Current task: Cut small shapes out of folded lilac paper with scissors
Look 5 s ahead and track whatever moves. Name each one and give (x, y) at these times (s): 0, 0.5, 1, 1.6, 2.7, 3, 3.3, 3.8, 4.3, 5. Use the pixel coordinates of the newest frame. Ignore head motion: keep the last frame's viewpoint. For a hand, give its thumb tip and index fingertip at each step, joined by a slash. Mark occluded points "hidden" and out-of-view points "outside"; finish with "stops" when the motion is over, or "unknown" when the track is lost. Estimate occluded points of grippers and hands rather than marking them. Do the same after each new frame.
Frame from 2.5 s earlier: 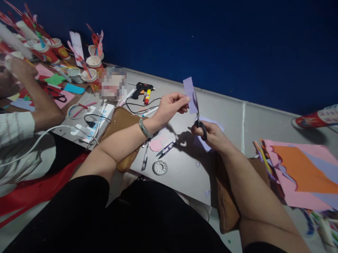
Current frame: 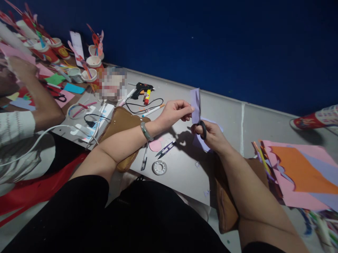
black-handled scissors: (200, 118) (200, 118) (200, 118) (200, 117) (214, 106) (204, 112) (212, 104) (215, 102) (234, 96) (224, 96)
folded lilac paper strip: (195, 105) (195, 105) (195, 106) (195, 107) (190, 114) (196, 120) (203, 114) (204, 114) (218, 106) (209, 108)
left hand: (205, 105)/(190, 113) (205, 105)/(190, 113) (205, 106)/(190, 114) (203, 107)/(190, 114) (189, 116)/(186, 117) (190, 121)/(187, 123) (176, 118)/(176, 116) (182, 125)/(183, 128) (193, 181)/(193, 187) (197, 173)/(198, 171)
right hand: (189, 126)/(195, 132) (189, 125)/(195, 132) (189, 125)/(197, 132) (190, 125)/(199, 132) (195, 118)/(199, 121) (195, 119)/(200, 123) (204, 114)/(207, 116) (206, 112)/(212, 114) (217, 105)/(220, 111) (211, 104)/(212, 111)

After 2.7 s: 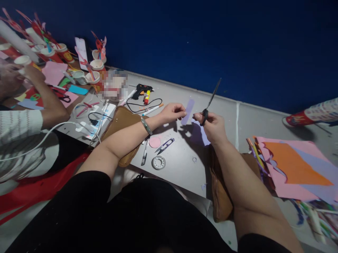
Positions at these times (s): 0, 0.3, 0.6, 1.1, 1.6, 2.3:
black-handled scissors: (209, 104) (200, 110) (208, 102) (210, 101) (227, 95) (219, 95)
folded lilac paper strip: (187, 112) (193, 118) (199, 112) (200, 112) (213, 104) (205, 107)
left hand: (186, 113)/(184, 115) (188, 119)/(185, 121) (174, 116)/(175, 115) (180, 123)/(181, 125) (191, 174)/(191, 179) (195, 168)/(196, 166)
right hand: (192, 116)/(196, 118) (192, 117)/(197, 120) (200, 113)/(204, 114) (203, 111)/(208, 112) (213, 104)/(216, 109) (207, 103)/(208, 109)

